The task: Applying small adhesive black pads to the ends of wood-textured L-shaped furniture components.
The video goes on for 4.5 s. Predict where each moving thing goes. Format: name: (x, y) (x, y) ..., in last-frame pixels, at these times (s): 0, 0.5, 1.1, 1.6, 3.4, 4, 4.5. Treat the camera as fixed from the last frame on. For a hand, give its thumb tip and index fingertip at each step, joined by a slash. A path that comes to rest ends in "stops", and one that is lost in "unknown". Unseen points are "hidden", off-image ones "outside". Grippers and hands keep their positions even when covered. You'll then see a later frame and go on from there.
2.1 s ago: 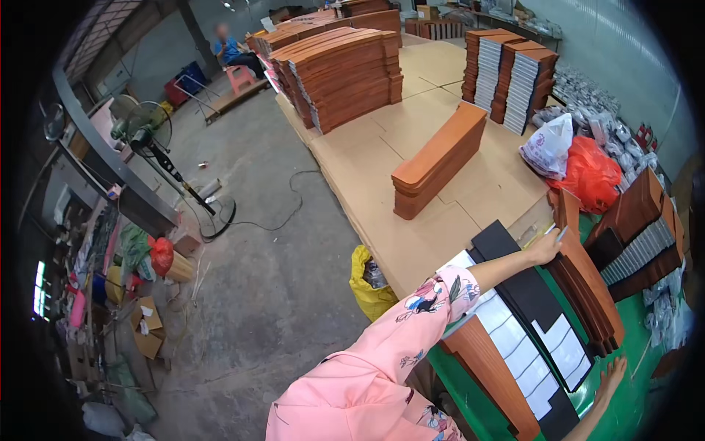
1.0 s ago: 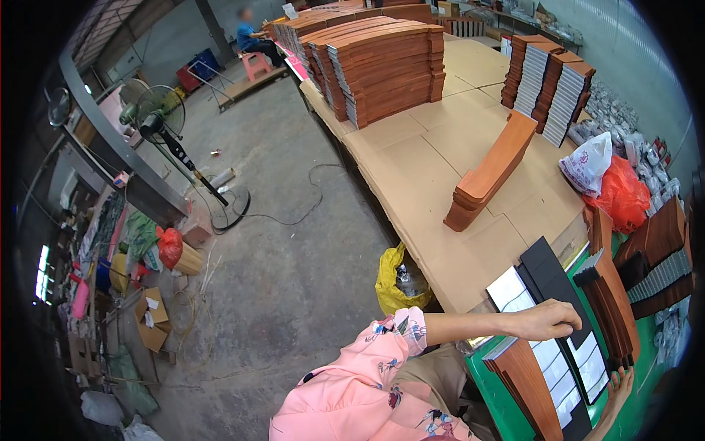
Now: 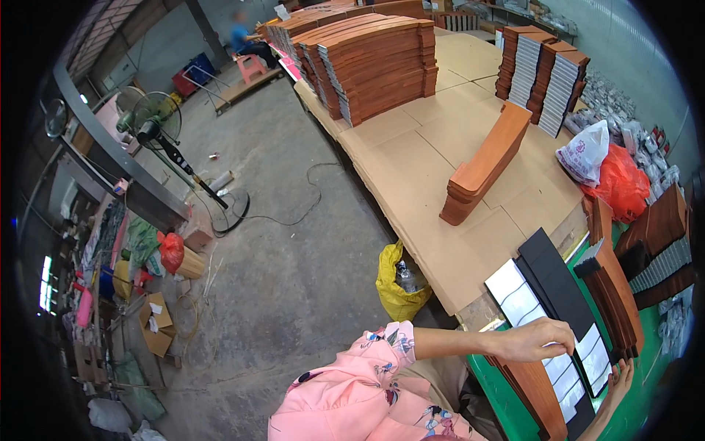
left hand: (562, 354)/(566, 354) (557, 392)/(560, 394) (557, 409)/(558, 412) (556, 409)/(553, 415) (499, 367)/(516, 368) (509, 333)/(519, 328) (458, 281)/(452, 243)
right hand: (629, 366)/(631, 359) (620, 392)/(625, 380) (611, 406)/(616, 394) (609, 403)/(613, 392) (588, 419)/(592, 409) (584, 437)/(591, 429) (587, 439)/(593, 432)

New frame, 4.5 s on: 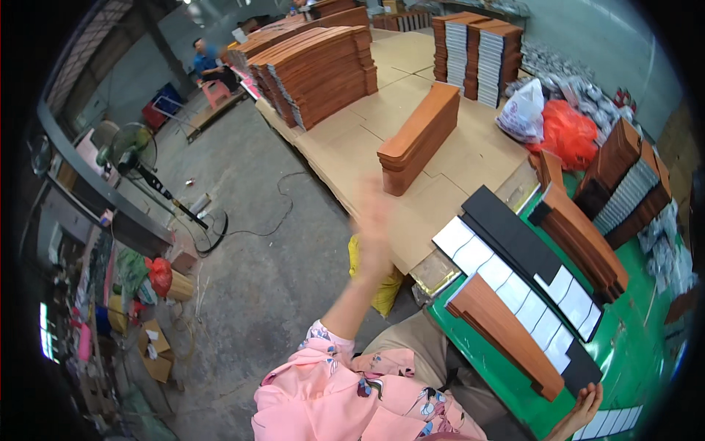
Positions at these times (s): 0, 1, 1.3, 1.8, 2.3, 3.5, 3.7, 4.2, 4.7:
wood-textured L-shaped panel: (507, 332) (501, 342) (498, 343) (497, 349) (498, 349) (498, 349) (498, 349) (498, 349) (493, 338)
small black adhesive pad: hidden hidden hidden hidden hidden (559, 278) (548, 296) (571, 338) (573, 399)
left hand: (381, 220)/(373, 191) (453, 293)/(458, 274) (441, 306)/(461, 281) (457, 293)/(462, 278) (466, 249)/(469, 241) (514, 275)/(527, 270) (509, 248)/(519, 244) (462, 303)/(474, 296) (538, 384)/(556, 376)
right hand: (592, 389)/(598, 381) (554, 403)/(557, 394) (546, 403)/(559, 391) (565, 400)/(566, 393) (600, 377)/(599, 369) (562, 279)/(560, 281) (552, 301)/(547, 303) (560, 347)/(567, 333) (569, 404)/(574, 395)

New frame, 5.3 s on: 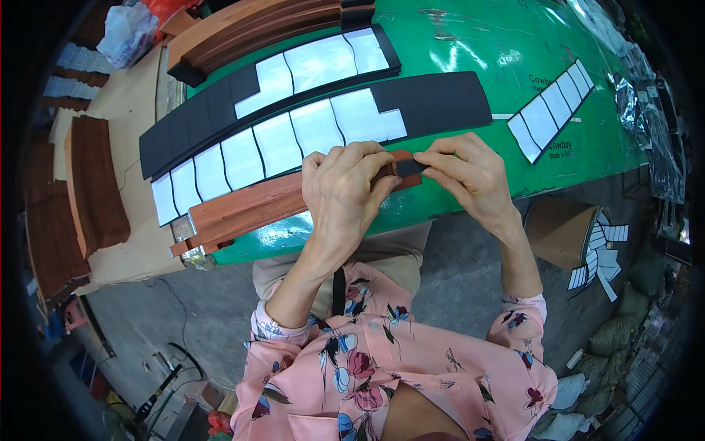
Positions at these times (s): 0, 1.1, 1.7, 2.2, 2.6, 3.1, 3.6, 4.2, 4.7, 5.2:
wood-textured L-shaped panel: (286, 205) (282, 207) (286, 210) (300, 203) (297, 202) (297, 202) (320, 192) (307, 196) (297, 199) (275, 205)
small black adhesive pad: hidden hidden hidden hidden (388, 105) (381, 74) (187, 245) (183, 247) (184, 246) (190, 243)
left hand: (392, 182)/(387, 161) (392, 182)/(386, 162) (389, 179)/(399, 163) (382, 193)/(402, 168) (338, 250)/(353, 235) (178, 255)/(167, 242) (205, 249)/(190, 232) (205, 250)/(191, 234) (207, 250)/(190, 234) (201, 247)/(190, 240)
right hand: (431, 175)/(423, 155) (428, 172)/(418, 155) (438, 172)/(428, 158) (401, 113)/(396, 101) (402, 115)/(400, 110) (437, 72)/(421, 64) (207, 246)/(193, 232) (209, 245)/(193, 234) (209, 246)/(191, 234) (218, 247)/(193, 239)

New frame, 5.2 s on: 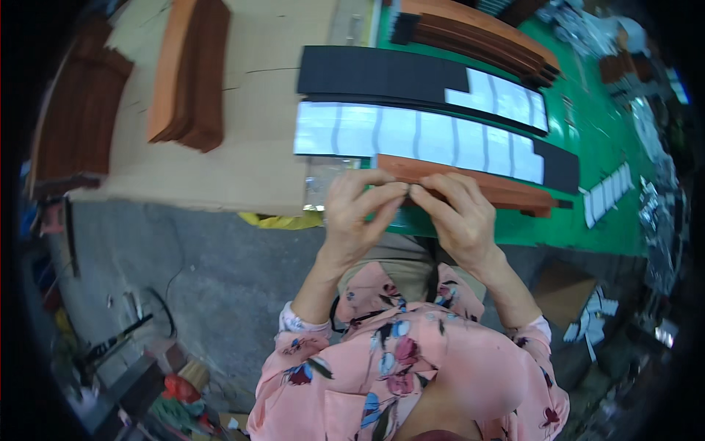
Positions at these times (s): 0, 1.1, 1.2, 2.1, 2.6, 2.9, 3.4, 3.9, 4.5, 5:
wood-textured L-shaped panel: (501, 197) (501, 137) (513, 81) (490, 24) (497, 25) stops
wood-textured L-shaped panel: (490, 181) (490, 181) (490, 181) (490, 181) (490, 181) (486, 193) (490, 201) (510, 198) (483, 198) (492, 194)
small black adhesive pad: (564, 204) (598, 171) (598, 139) (555, 75) (557, 73) hidden hidden hidden hidden hidden
small black adhesive pad: (407, 191) (393, 146) (407, 78) (409, 22) (420, 19) hidden hidden hidden hidden hidden
small black adhesive pad: hidden hidden hidden hidden hidden hidden hidden hidden (530, 149) (567, 148)
left hand: (399, 200)/(401, 187) (368, 125)/(364, 115) (383, 56)/(375, 47) (398, 8)/outside (339, 121)/(341, 109) (388, 212)/(380, 160) (370, 197)/(370, 169) (441, 203)/(462, 177) (518, 224)/(533, 212) (504, 235)/(522, 226)
right hand: (432, 209)/(424, 188) (591, 181)/(588, 169) (599, 143)/(598, 131) (564, 74)/(564, 67) (566, 180)/(563, 173) (544, 222)/(549, 194) (558, 218)/(558, 205) (564, 192)/(565, 182) (537, 163)/(537, 160) (571, 147)/(562, 144)

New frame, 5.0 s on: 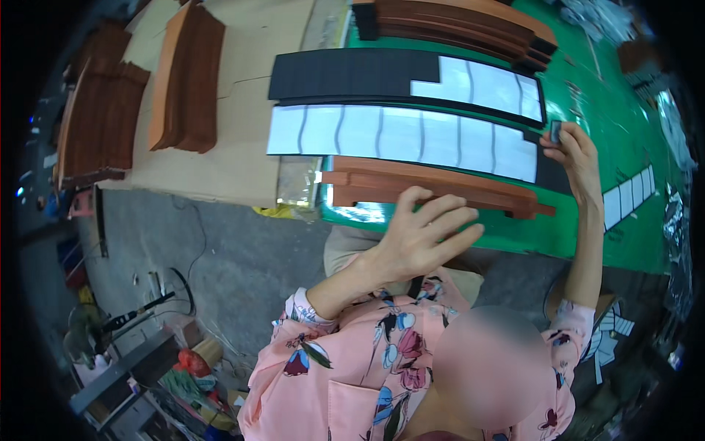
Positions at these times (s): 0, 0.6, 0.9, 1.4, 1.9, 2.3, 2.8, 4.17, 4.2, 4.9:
wood-textured L-shaped panel: (435, 189) (446, 188) (446, 188) (450, 188) (452, 190) (447, 191) (443, 189) (436, 192) (436, 192) (404, 186)
small black adhesive pad: (555, 132) (330, 177) (329, 178) (326, 176) (326, 176) (321, 176) (324, 180) (332, 178) stops
small black adhesive pad: hidden hidden hidden hidden hidden hidden hidden (420, 73) (421, 73) (558, 180)
left hand: (452, 235)/(471, 225) (337, 191)/(327, 166) (338, 190)/(331, 169) (340, 190)/(333, 169) (338, 190)/(328, 169) (288, 178)/(291, 182) (334, 185)/(328, 168) (380, 112)/(391, 98) (381, 112)/(391, 98) (494, 210)/(504, 188)
right hand: (559, 132)/(549, 128) (354, 188)/(348, 169) (354, 188)/(347, 173) (352, 187)/(348, 172) (350, 186)/(345, 174) (348, 185)/(344, 175) (348, 185)/(342, 173) (433, 80)/(430, 76) (435, 78)/(431, 74) (566, 189)/(561, 174)

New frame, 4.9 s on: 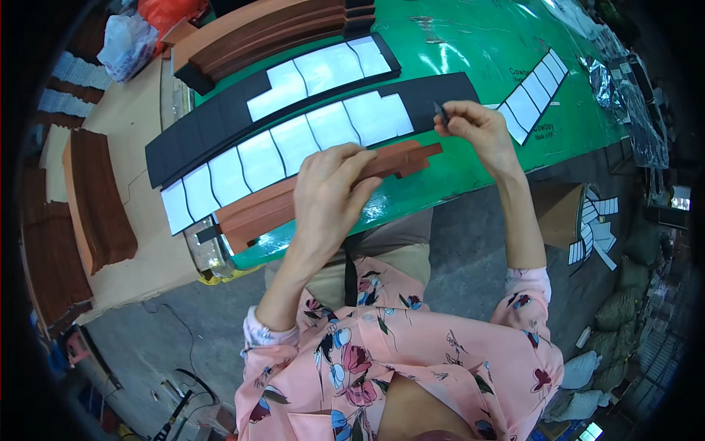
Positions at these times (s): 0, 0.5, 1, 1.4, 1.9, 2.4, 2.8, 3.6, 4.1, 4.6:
wood-textured L-shaped panel: (286, 203) (308, 193) (309, 193) (310, 192) (321, 190) (341, 177) (312, 190) (260, 4) (250, 4) (250, 4)
small black adhesive pad: (207, 234) (207, 234) (207, 234) (207, 234) (207, 234) (207, 234) (210, 233) (187, 66) (178, 66) (178, 66)
small black adhesive pad: (442, 115) (417, 155) (414, 156) (412, 157) (425, 152) (423, 152) (427, 152) outside outside outside
left hand: (370, 182)/(368, 156) (410, 166)/(404, 147) (410, 166)/(405, 148) (408, 167)/(402, 150) (412, 165)/(414, 154) (322, 189)/(318, 172) (204, 239)/(212, 230) (179, 62)/(176, 59) (172, 117)/(168, 103) (255, 154)/(249, 132)
right hand: (449, 119)/(439, 107) (436, 159)/(431, 142) (434, 159)/(428, 144) (433, 162)/(427, 144) (445, 159)/(442, 139) (448, 151)/(442, 135) (444, 146)/(439, 138) outside (408, 1)/outside (292, 92)/(286, 85)

